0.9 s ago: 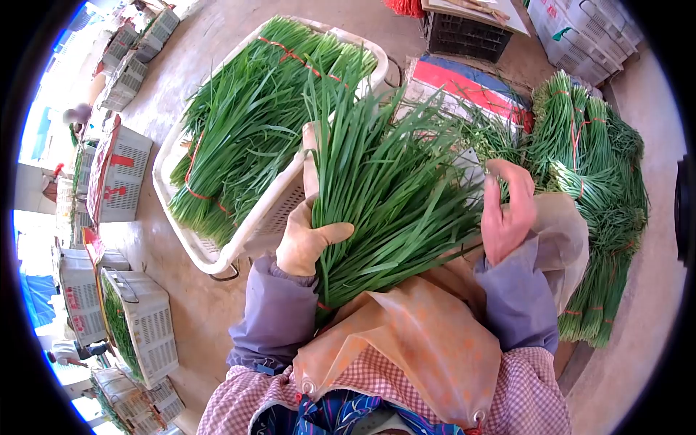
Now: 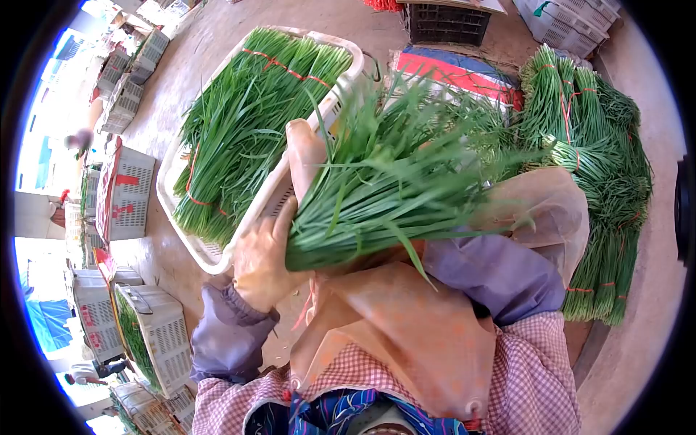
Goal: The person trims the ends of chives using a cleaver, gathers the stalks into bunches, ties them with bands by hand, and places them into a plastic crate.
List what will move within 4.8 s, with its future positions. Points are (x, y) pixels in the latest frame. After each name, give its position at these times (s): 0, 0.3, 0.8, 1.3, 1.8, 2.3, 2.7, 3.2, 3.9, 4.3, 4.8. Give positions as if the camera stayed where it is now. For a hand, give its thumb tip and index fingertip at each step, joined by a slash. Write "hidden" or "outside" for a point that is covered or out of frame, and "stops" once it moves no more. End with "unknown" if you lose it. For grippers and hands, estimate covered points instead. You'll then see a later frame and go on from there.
bunch of chives tied with a red band: (364, 209) (367, 201) (372, 203) (363, 219) (360, 200) (403, 169) (394, 168) (405, 174) (405, 185) stops
left hand: (313, 273)/(292, 201) (323, 265)/(311, 189) (333, 267)/(336, 204) (336, 263)/(343, 199) (339, 289)/(339, 260) (229, 244)/(207, 215) (379, 167)/(355, 119) (419, 171)/(414, 127) (420, 187)/(417, 131) (423, 190)/(426, 132) (430, 178)/(417, 128)
right hand: (399, 221)/(393, 197) (470, 154)/(470, 142) (389, 227)/(365, 208) (466, 179)/(475, 133) (374, 232)/(370, 178) (398, 201)/(423, 153) (392, 207)/(427, 158) (435, 147)/(430, 119) (413, 146)/(416, 139) (406, 115)/(408, 112) (416, 110)/(419, 108)

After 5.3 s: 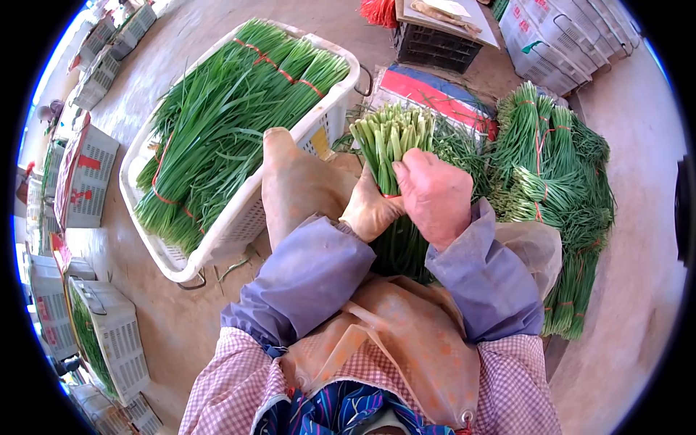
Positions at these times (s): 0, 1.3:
bunch of chives tied with a red band: (398, 203) (416, 202)
left hand: (427, 199)/(400, 146) (429, 212)/(423, 167)
right hand: (400, 171)/(408, 171) (440, 157)/(447, 148)

